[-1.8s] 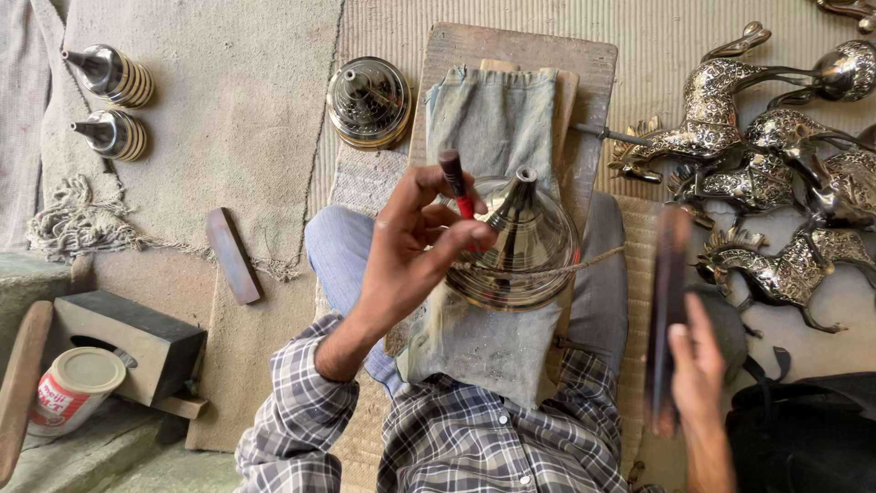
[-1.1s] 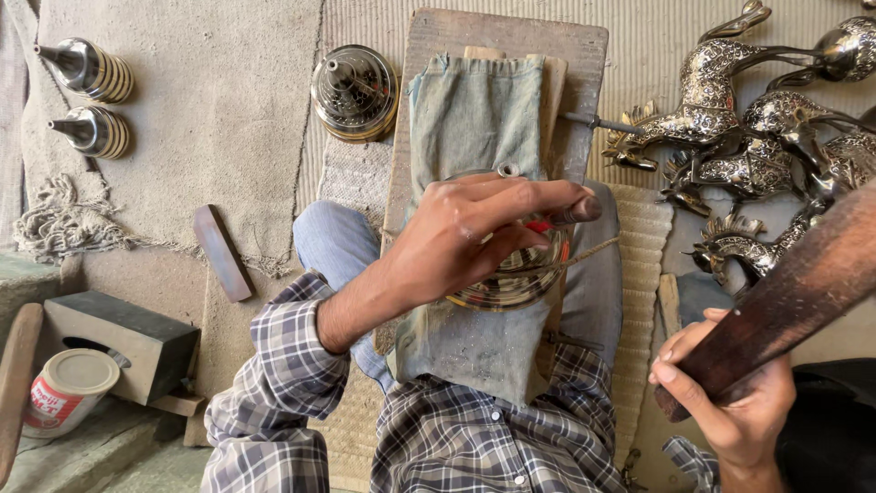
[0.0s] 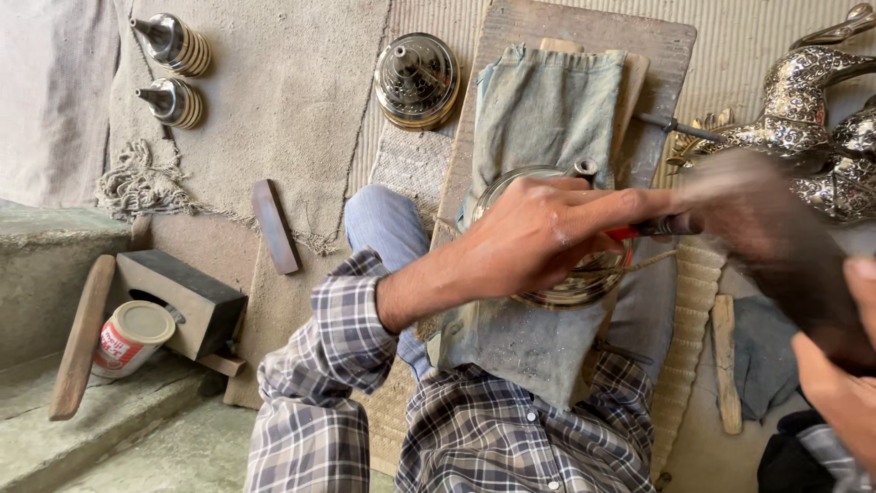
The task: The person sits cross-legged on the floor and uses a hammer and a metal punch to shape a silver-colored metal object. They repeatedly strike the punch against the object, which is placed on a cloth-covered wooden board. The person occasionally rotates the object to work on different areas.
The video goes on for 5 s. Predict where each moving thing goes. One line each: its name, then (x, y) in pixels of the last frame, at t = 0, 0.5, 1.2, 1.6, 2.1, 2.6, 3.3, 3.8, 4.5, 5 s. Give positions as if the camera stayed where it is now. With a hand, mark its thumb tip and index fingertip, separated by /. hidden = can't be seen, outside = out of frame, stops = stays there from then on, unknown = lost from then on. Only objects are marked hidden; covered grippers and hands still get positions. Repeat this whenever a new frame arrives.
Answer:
metal punch with red band: (649, 227) (593, 215) (567, 208) (576, 226) (646, 254) (644, 266) (626, 252) (573, 217) (513, 227) (542, 219)
dark wooden mallet bar: (787, 257) (806, 156) (799, 176) (765, 239) (855, 291) (747, 296) (742, 287) (743, 198) (645, 187) (720, 160)
left hand: (618, 254)/(665, 197) (586, 235)/(586, 193) (575, 226)/(564, 180) (574, 241)/(586, 198) (588, 250)/(686, 225) (599, 256)/(689, 239) (597, 263)/(661, 224) (553, 238)/(573, 192) (531, 244)/(499, 205) (549, 243)/(544, 193)
right hand: (764, 331)/(795, 316) (715, 162)/(723, 112) (798, 252)/(824, 161) (832, 313)/(849, 227) (751, 345)/outside (725, 338)/(849, 307) (766, 336)/(834, 302) (772, 279)/(771, 194) (813, 220)/(683, 169) (821, 240)/(776, 188)

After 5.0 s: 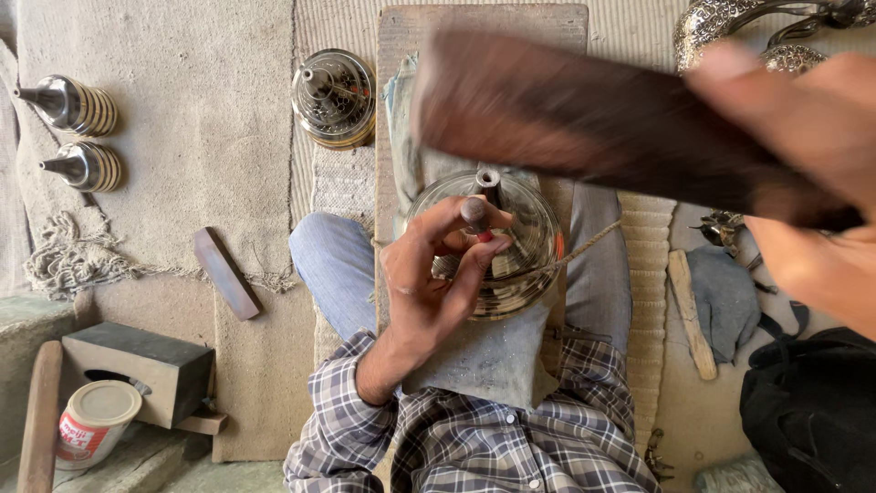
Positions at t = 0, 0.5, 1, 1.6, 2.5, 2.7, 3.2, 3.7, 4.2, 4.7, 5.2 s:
metal punch with red band: (478, 222) (520, 218) (580, 257) (584, 290) (596, 259) (589, 263) (560, 217) (495, 222) (471, 232) (445, 229) (485, 228)
dark wooden mallet bar: (637, 130) (645, 167) (788, 242) (699, 312) (752, 348) (686, 296) (794, 220) (638, 176) (606, 186) (613, 149) (638, 176)
left hand: (491, 243)/(472, 198) (512, 241)/(519, 188) (544, 260)/(620, 223) (536, 289)/(621, 280) (558, 259)/(628, 239) (549, 267)/(617, 245) (532, 230)/(566, 190) (494, 228)/(490, 178) (482, 239)/(453, 213) (478, 242)/(430, 220) (488, 229)/(473, 211)
right hand: (744, 190)/(689, 151) (725, 231)/(699, 119) (700, 301)/(775, 254) (655, 331)/(755, 308) (678, 333)/(826, 343) (662, 323)/(753, 301) (712, 288)/(748, 270) (775, 217)/(691, 169) (757, 199)/(637, 168) (780, 198)/(664, 156) (771, 230)/(684, 171)

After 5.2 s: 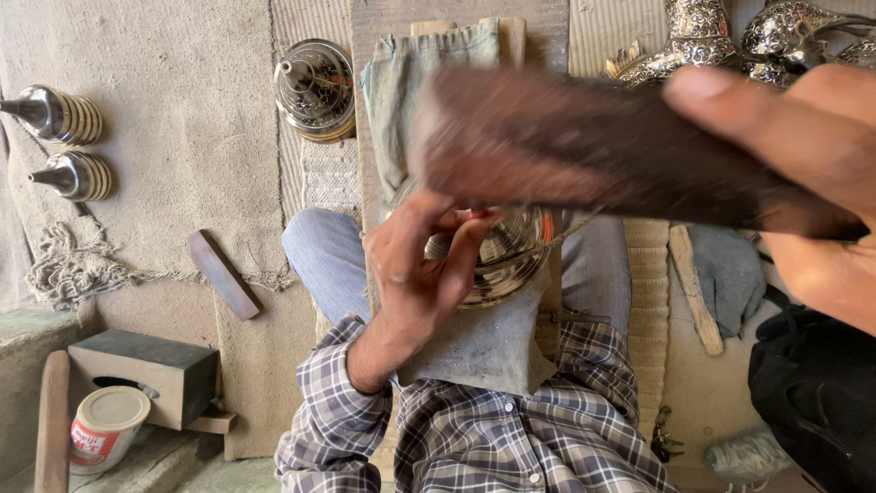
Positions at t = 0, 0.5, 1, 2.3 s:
metal punch with red band: (475, 214) (533, 194) (581, 226) hidden
dark wooden mallet bar: (630, 151) (665, 174) (778, 258) (586, 176)
left hand: (479, 215)/(462, 197) (505, 207)/(546, 154) (535, 248)/(592, 199) (468, 226)/(423, 194)
right hand: (771, 198)/(676, 142) (714, 246)/(738, 144) (678, 279)/(751, 227) (713, 177)/(613, 128)

